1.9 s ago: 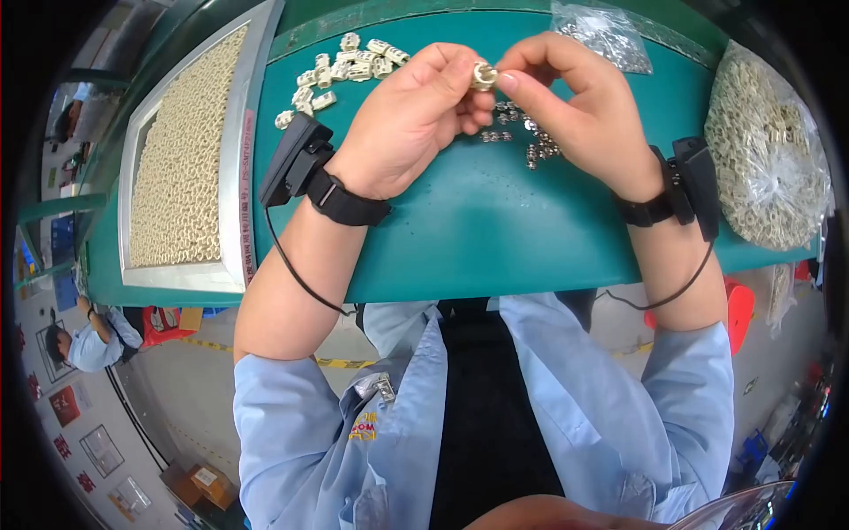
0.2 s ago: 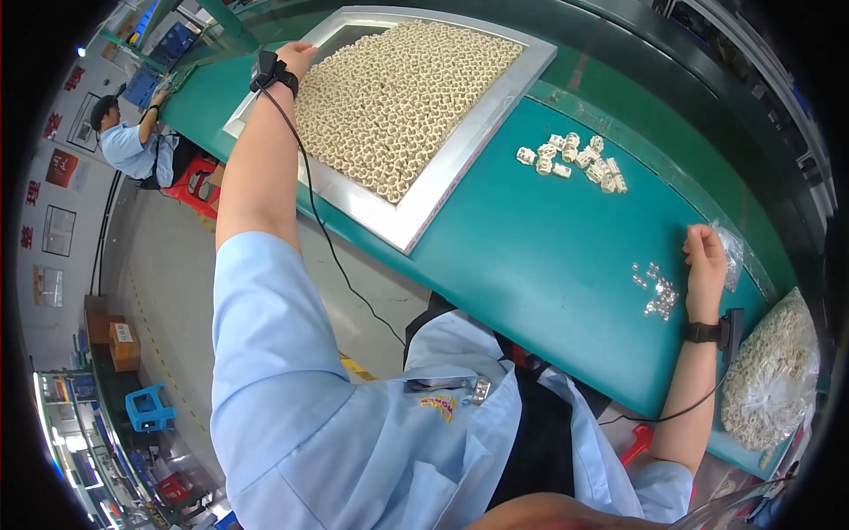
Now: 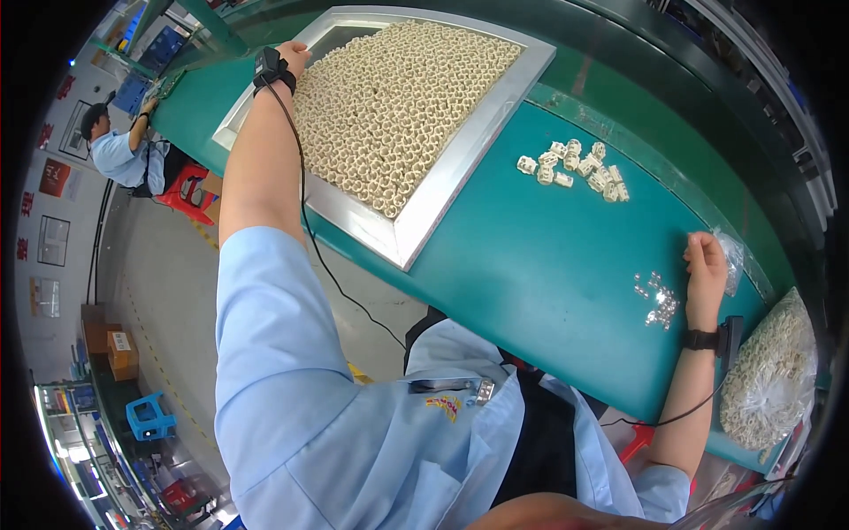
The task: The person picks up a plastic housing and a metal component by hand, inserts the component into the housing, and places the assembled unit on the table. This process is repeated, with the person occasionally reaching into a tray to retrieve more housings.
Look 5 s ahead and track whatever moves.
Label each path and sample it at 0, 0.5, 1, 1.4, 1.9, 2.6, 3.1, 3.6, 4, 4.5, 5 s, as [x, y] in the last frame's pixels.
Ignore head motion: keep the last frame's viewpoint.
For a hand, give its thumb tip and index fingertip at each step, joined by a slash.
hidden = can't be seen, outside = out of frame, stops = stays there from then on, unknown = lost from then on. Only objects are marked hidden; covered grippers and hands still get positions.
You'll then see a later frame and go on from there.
cream plastic housing: [597, 182] [597, 182] [597, 182] [616, 195] [641, 213] [652, 248] [652, 252] [652, 256] [649, 253] [648, 278] [646, 286]
left hand: [310, 51]/[302, 46] [306, 57]/[303, 58] [514, 99]/[516, 87] [588, 177]/[593, 165] [649, 208]/[645, 201] [661, 240]/[655, 236] [661, 244]/[654, 242] [663, 248]/[656, 245] [661, 244]/[654, 243] [666, 262]/[668, 271] [669, 272]/[670, 271]
right hand: [692, 237]/[688, 237] [693, 237]/[688, 236] [686, 228]/[682, 228] [679, 223]/[675, 224] [663, 244]/[664, 242] [649, 290]/[655, 286] [649, 291]/[656, 289] [651, 290]/[656, 291] [652, 292]/[656, 291] [679, 275]/[687, 275] [666, 271]/[677, 268]

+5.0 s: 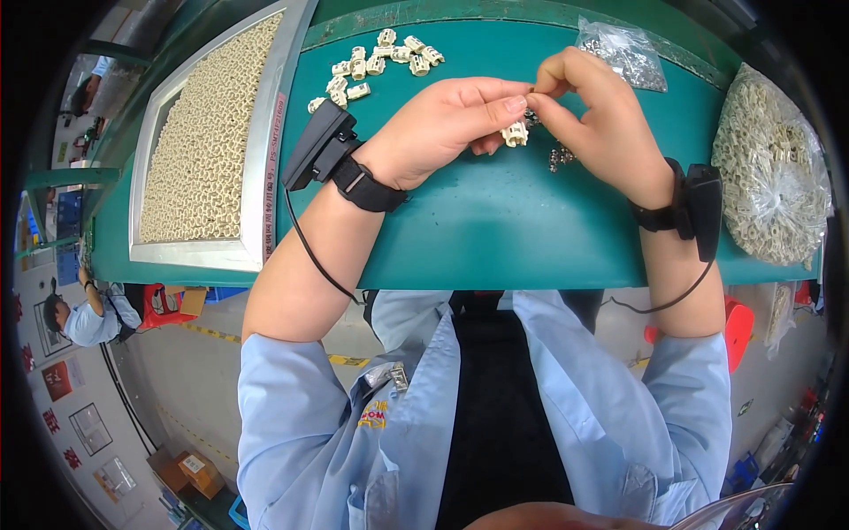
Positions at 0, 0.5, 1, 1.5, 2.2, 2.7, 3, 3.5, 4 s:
cream plastic housing: [515, 132] [497, 91] [504, 95] [509, 96] [513, 88] [513, 91] [512, 85] stops
small metal clip: [532, 90] [530, 84] [513, 103] hidden hidden hidden hidden hidden hidden
left hand: [526, 99]/[544, 99] [488, 62]/[515, 63] [495, 70]/[512, 85] [504, 74]/[520, 89] [515, 88]/[524, 76] [512, 89]/[520, 77] [516, 96]/[530, 74] [506, 88]/[523, 75] [511, 100]/[521, 71]
right hand: [535, 101]/[545, 88] [537, 93]/[541, 85] [524, 115]/[528, 108] [525, 114]/[531, 105] unknown

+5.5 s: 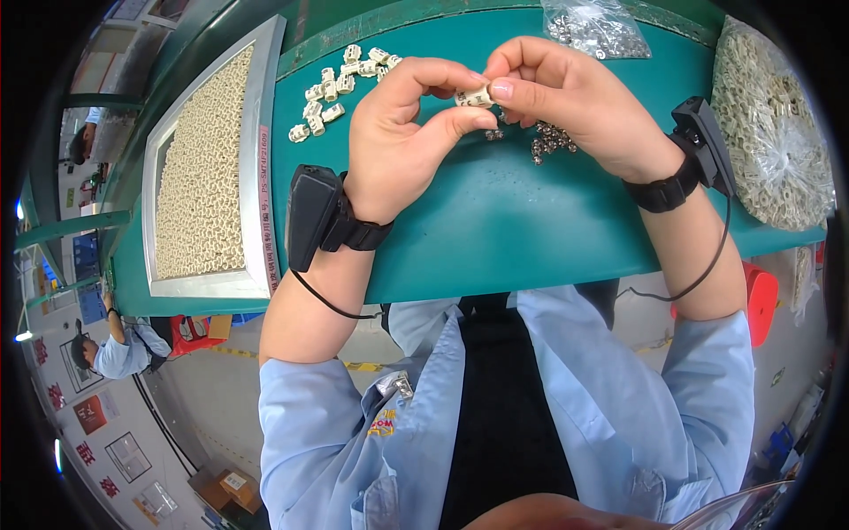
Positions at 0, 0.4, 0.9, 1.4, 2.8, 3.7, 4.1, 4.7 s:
cream plastic housing: [475, 97] [473, 90] [486, 100] [479, 95] [445, 57] hidden hidden hidden
left hand: [487, 120]/[476, 87] [483, 105]/[476, 59] [490, 115]/[487, 90] [488, 109]/[481, 90] [457, 72]/[449, 45] [148, 191]/[141, 192] [160, 196]/[155, 198] [141, 183]/[142, 183]
right hand: [493, 88]/[490, 86] [493, 90]/[499, 85] [500, 90]/[509, 89] [494, 89]/[506, 89] [513, 58]/[509, 56] [538, 32]/[533, 36] stops

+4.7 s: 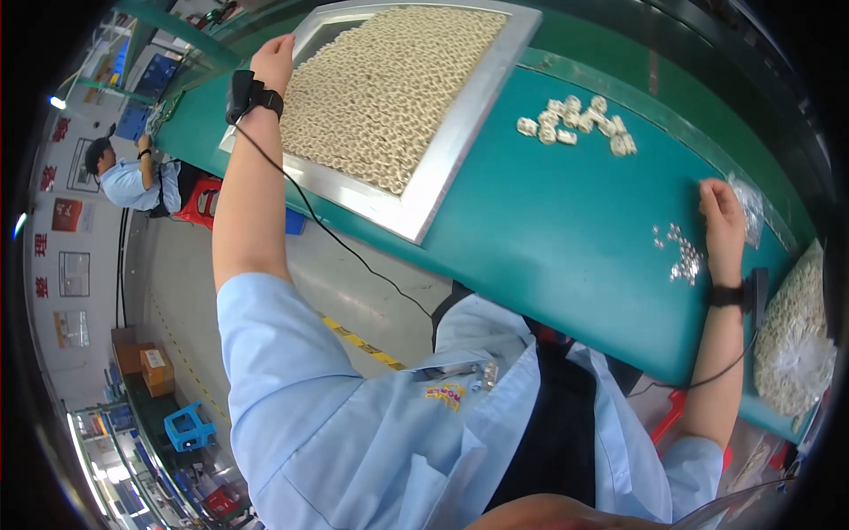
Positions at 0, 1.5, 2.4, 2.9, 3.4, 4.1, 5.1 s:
cream plastic housing: [566, 136] [649, 165] [664, 183] [669, 209] [667, 211] [674, 200] [665, 202]
left hand: [292, 39]/[289, 40] [653, 156]/[648, 157] [662, 173]/[661, 179] [674, 199]/[678, 204] [673, 198]/[679, 202] [671, 192]/[672, 200] [669, 181]/[662, 201]
right hand: [704, 186]/[700, 186] [665, 224]/[667, 216] [664, 221]/[668, 220] [693, 215]/[698, 211] [707, 232]/[712, 228] [687, 212]/[685, 214] [677, 218]/[676, 225]

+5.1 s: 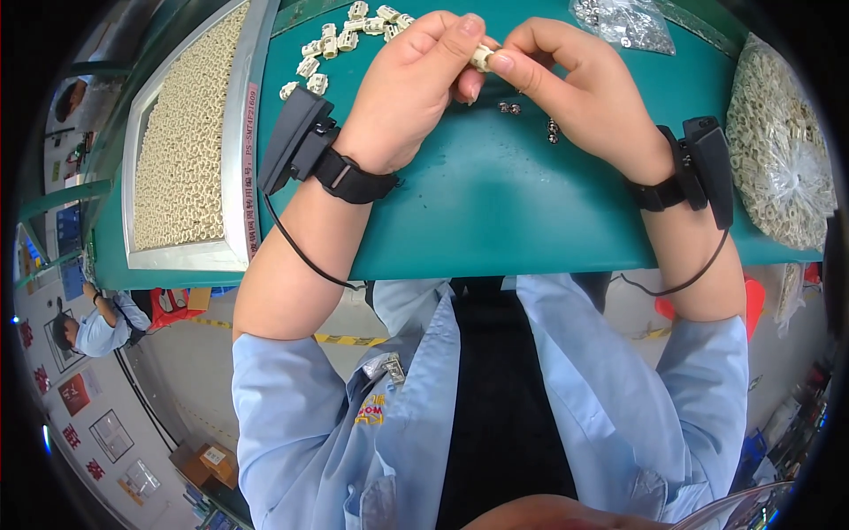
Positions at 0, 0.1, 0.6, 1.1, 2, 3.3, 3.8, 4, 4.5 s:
cream plastic housing: [483, 57] [479, 56] [498, 42] [471, 25] hidden hidden hidden hidden hidden
left hand: [470, 29]/[482, 57] [458, 24]/[479, 52] [483, 34]/[484, 30] [465, 27]/[477, 10] [124, 163]/[116, 160] [128, 188]/[122, 189] [137, 190]/[135, 187] [123, 203]/[122, 196] [221, 77]/[221, 58]
right hand: [501, 64]/[513, 74] [508, 61]/[513, 75] [526, 37]/[526, 47] [528, 28]/[523, 31] [551, 15]/[547, 23] [556, 14]/[553, 23] [561, 15]/[556, 21] [554, 13]/[550, 20] [535, 16]/[536, 23]

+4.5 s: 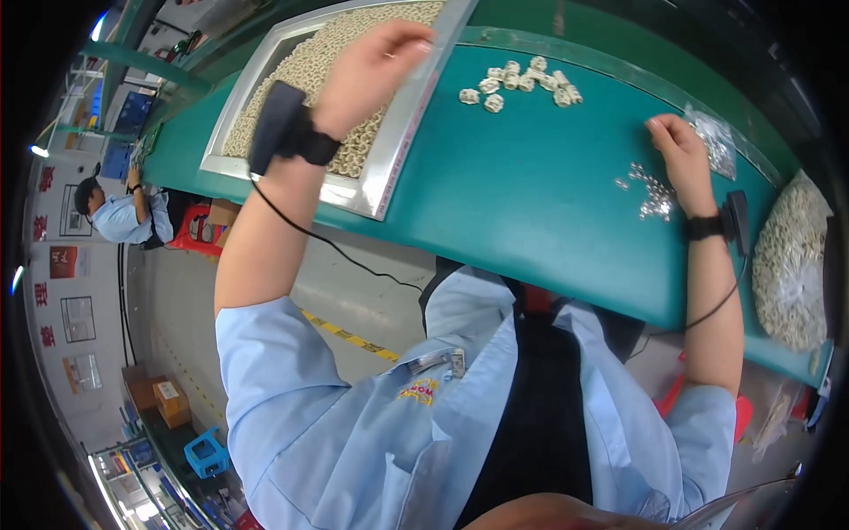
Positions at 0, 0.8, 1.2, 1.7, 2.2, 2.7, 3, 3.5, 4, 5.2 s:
cream plastic housing: [494, 103] [563, 113] [597, 121] [618, 139] [620, 152] [634, 177] [634, 176] [629, 146] stops
small metal clip: hidden hidden hidden [617, 184] [629, 168] [642, 148] [645, 149] [651, 143] [620, 173] [629, 158]
left hand: [430, 53]/[430, 38] [592, 123]/[596, 109] [596, 109]/[605, 107] [615, 129]/[617, 129] [622, 140]/[629, 142] [640, 157]/[646, 164] [639, 164]/[647, 164] [628, 134]/[636, 141] [622, 136]/[627, 137] [615, 133]/[627, 145]
right hand: [650, 123]/[647, 128] [636, 127]/[633, 126] [633, 162]/[634, 153] [629, 191]/[633, 185] [627, 152]/[631, 148] [649, 160]/[657, 156] [650, 162]/[653, 152] [660, 153]/[660, 150] [628, 179]/[628, 172] [637, 167]/[636, 161]

